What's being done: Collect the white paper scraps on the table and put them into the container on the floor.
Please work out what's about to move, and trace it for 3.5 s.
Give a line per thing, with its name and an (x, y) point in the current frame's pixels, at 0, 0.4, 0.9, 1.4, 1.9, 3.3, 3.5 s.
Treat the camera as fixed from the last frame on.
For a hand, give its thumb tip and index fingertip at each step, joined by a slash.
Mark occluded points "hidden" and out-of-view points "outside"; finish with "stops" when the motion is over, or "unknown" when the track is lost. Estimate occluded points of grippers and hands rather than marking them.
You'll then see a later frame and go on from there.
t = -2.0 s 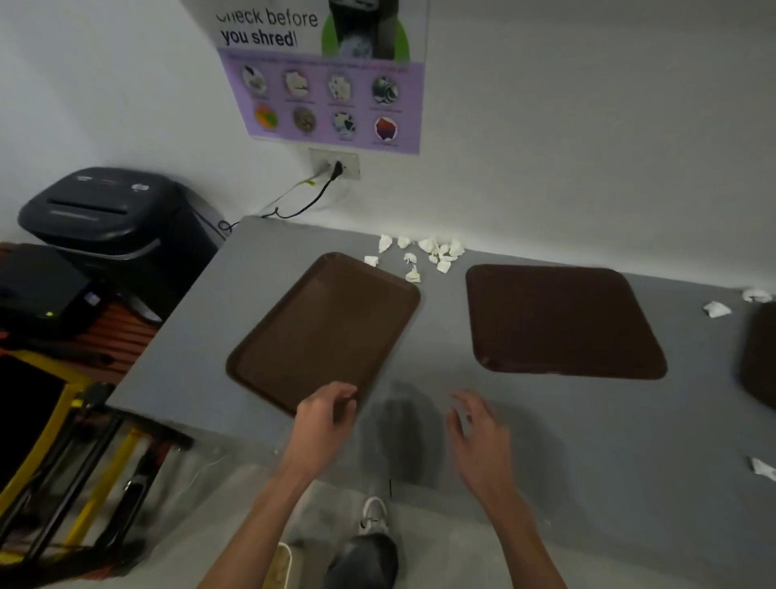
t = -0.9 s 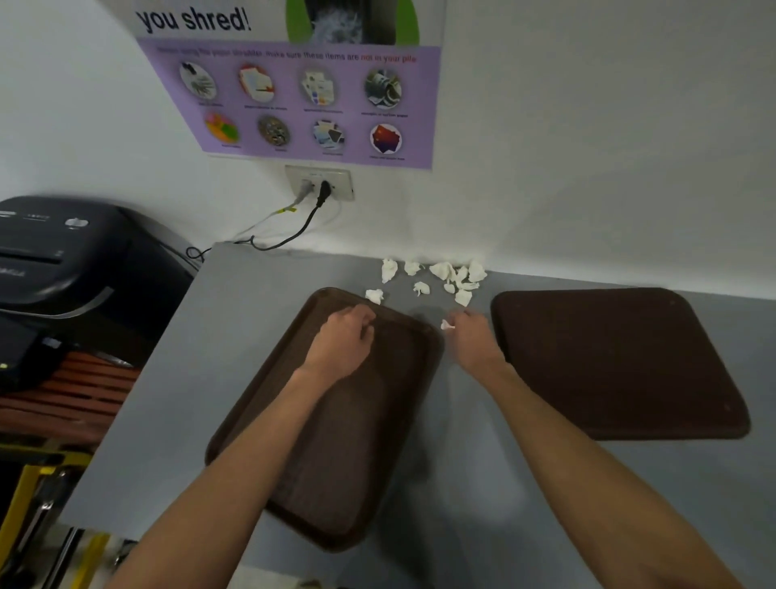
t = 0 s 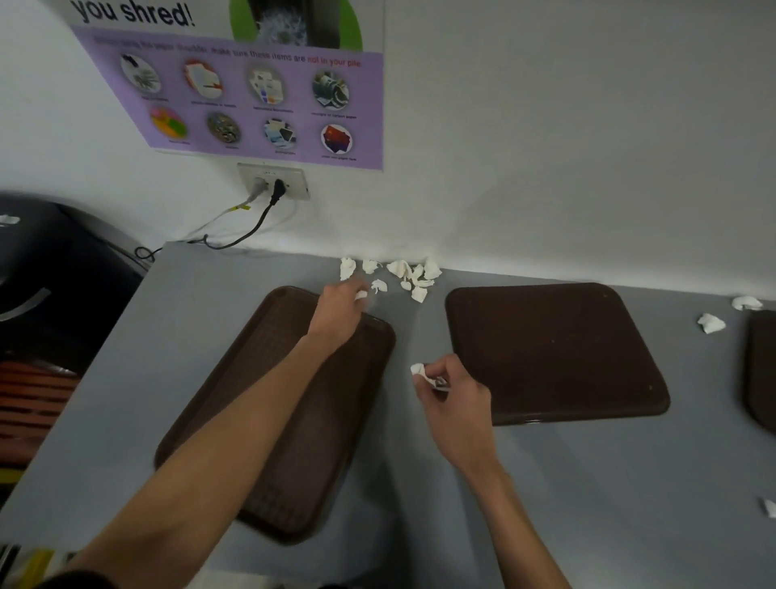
white paper scrap: (420, 370) (388, 513) outside outside outside hidden hidden
white paper scrap: (361, 294) (310, 461) outside outside outside hidden hidden
left hand: (360, 300)/(363, 293) (324, 468)/(318, 456) outside outside outside outside outside
right hand: (418, 375)/(430, 385) (382, 473)/(374, 460) outside outside outside outside outside/(380, 555)

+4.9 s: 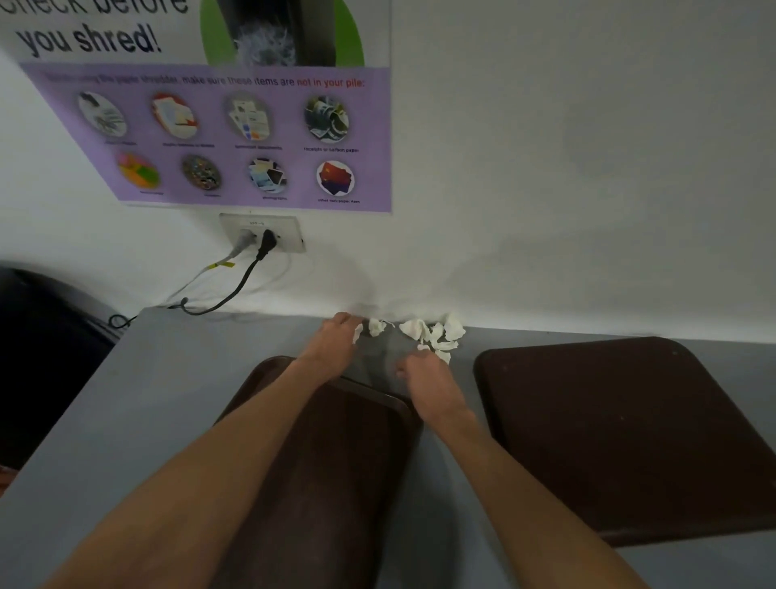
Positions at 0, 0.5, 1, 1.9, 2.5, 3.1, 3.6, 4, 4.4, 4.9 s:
white paper scrap: (400, 368) (419, 391) outside outside outside hidden hidden hidden hidden hidden
white paper scrap: (358, 332) (352, 356) outside outside hidden hidden hidden hidden hidden hidden
white paper scrap: (443, 356) (443, 356) (443, 356) (443, 356) (443, 356) (443, 356) (443, 356) (443, 356) (443, 356) (442, 385)
left hand: (346, 344)/(361, 322) (353, 362)/(349, 356) outside outside outside outside unknown
right hand: (408, 371)/(402, 376) (414, 399)/(412, 395) outside outside outside outside unknown

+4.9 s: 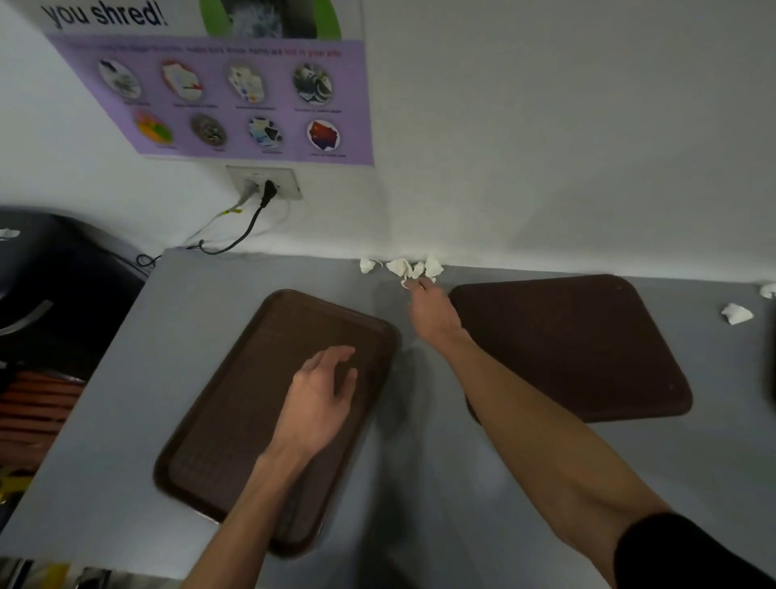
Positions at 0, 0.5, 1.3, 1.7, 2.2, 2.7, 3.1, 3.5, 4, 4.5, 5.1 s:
white paper scrap: (418, 317) (417, 336) (429, 366) (374, 418) outside outside outside hidden hidden hidden hidden
white paper scrap: (367, 265) (372, 265) (375, 304) (319, 402) outside outside outside hidden hidden hidden hidden
left hand: (351, 372)/(351, 350) (368, 284)/(372, 266) (380, 309)/(379, 302) (329, 420)/(317, 411) outside outside outside outside outside outside (354, 424)/(349, 399)
right hand: (420, 306)/(411, 285) (427, 350)/(418, 336) (432, 368)/(428, 366) (368, 422)/(379, 418) outside outside outside outside outside outside (445, 355)/(452, 335)

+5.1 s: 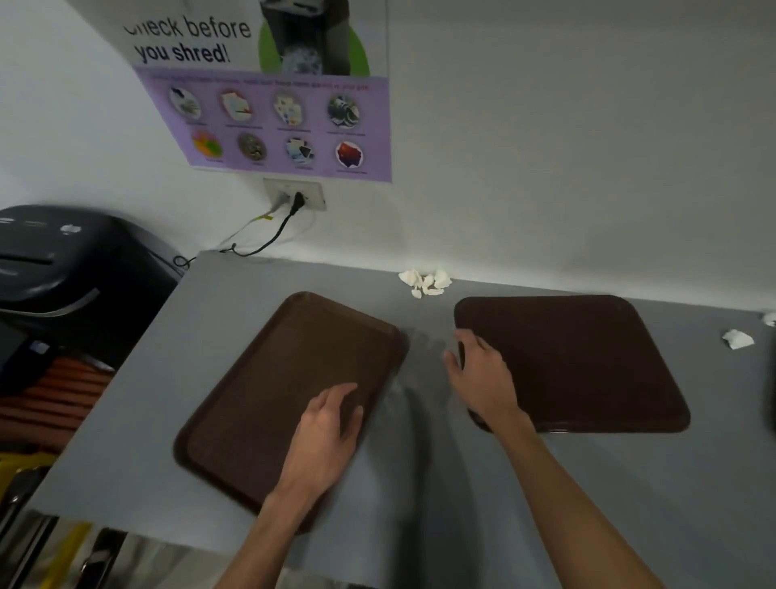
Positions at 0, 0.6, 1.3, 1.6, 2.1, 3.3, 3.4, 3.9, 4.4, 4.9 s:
white paper scrap: (443, 279) (438, 289) (471, 346) (476, 359) (357, 404) outside outside hidden hidden hidden
white paper scrap: (410, 278) (410, 278) (416, 283) (403, 292) (318, 378) outside outside hidden hidden hidden
left hand: (359, 408)/(356, 385) (359, 356)/(360, 340) (405, 286)/(416, 276) (401, 295)/(402, 294) (319, 387)/(322, 375) outside outside outside outside outside
right hand: (447, 354)/(455, 337) (447, 296)/(445, 294) (473, 351)/(476, 350) (479, 363)/(481, 363) (362, 402)/(352, 399) outside outside outside outside outside

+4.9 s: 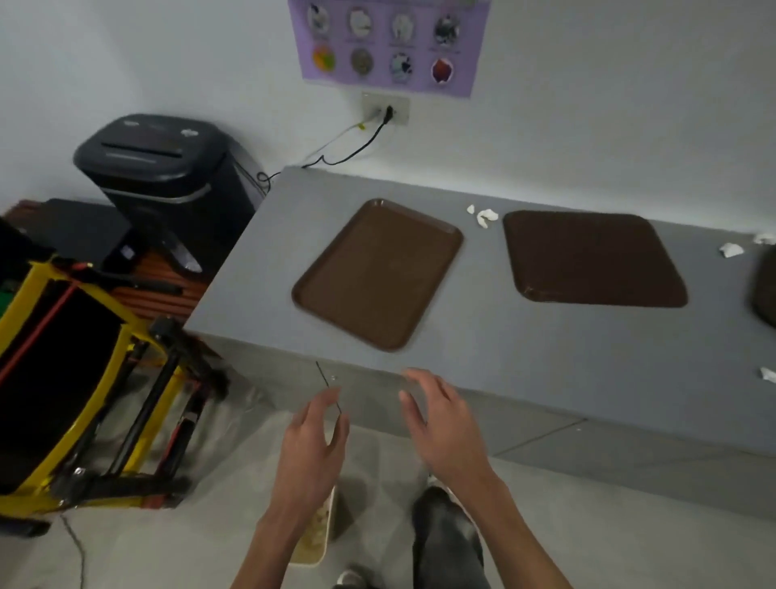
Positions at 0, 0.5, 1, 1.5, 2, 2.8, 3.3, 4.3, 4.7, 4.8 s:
white paper scrap: (486, 216) (486, 216) (479, 221) (495, 256) (530, 265) (403, 315) (320, 465) hidden hidden hidden
white paper scrap: (470, 209) (470, 209) (470, 209) (470, 209) (476, 224) (358, 315) (266, 493) hidden hidden hidden
left hand: (346, 414)/(340, 390) (420, 290)/(421, 278) (447, 241)/(448, 232) (474, 206)/(475, 204) (472, 217)/(475, 217) (361, 314)/(362, 308) (268, 495)/(269, 488) (308, 516)/(300, 504) (303, 507)/(295, 486) (307, 509)/(301, 484)
right hand: (406, 391)/(405, 372) (487, 265)/(489, 255) (481, 223)/(482, 211) (495, 252)/(492, 247) (536, 246)/(534, 240) (403, 305)/(396, 302) (308, 476)/(305, 472) (316, 487)/(309, 481) (323, 481)/(318, 473) (330, 483)/(326, 474)

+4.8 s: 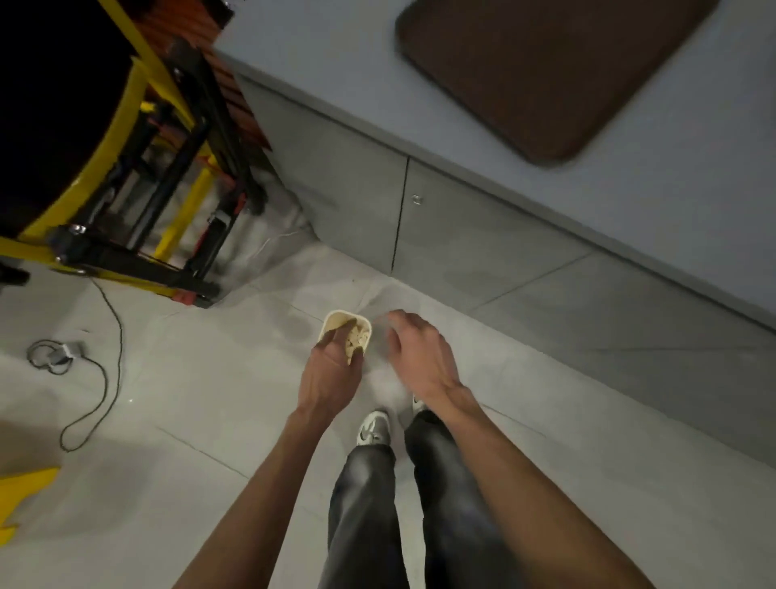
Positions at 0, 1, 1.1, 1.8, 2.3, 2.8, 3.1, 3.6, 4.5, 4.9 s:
white paper scrap: outside outside outside outside outside outside outside (587, 405) (333, 355) (336, 356)
white paper scrap: hidden outside outside outside outside outside outside (688, 398) (352, 334) (345, 335)
left hand: (358, 353)/(354, 323) outside outside outside outside outside outside (629, 440)/(644, 459) (328, 357)/(328, 356) (343, 362)/(329, 357)
right hand: (393, 332)/(388, 320) outside outside outside outside outside outside (737, 425)/(728, 416) (347, 339)/(344, 334) (347, 341)/(336, 332)

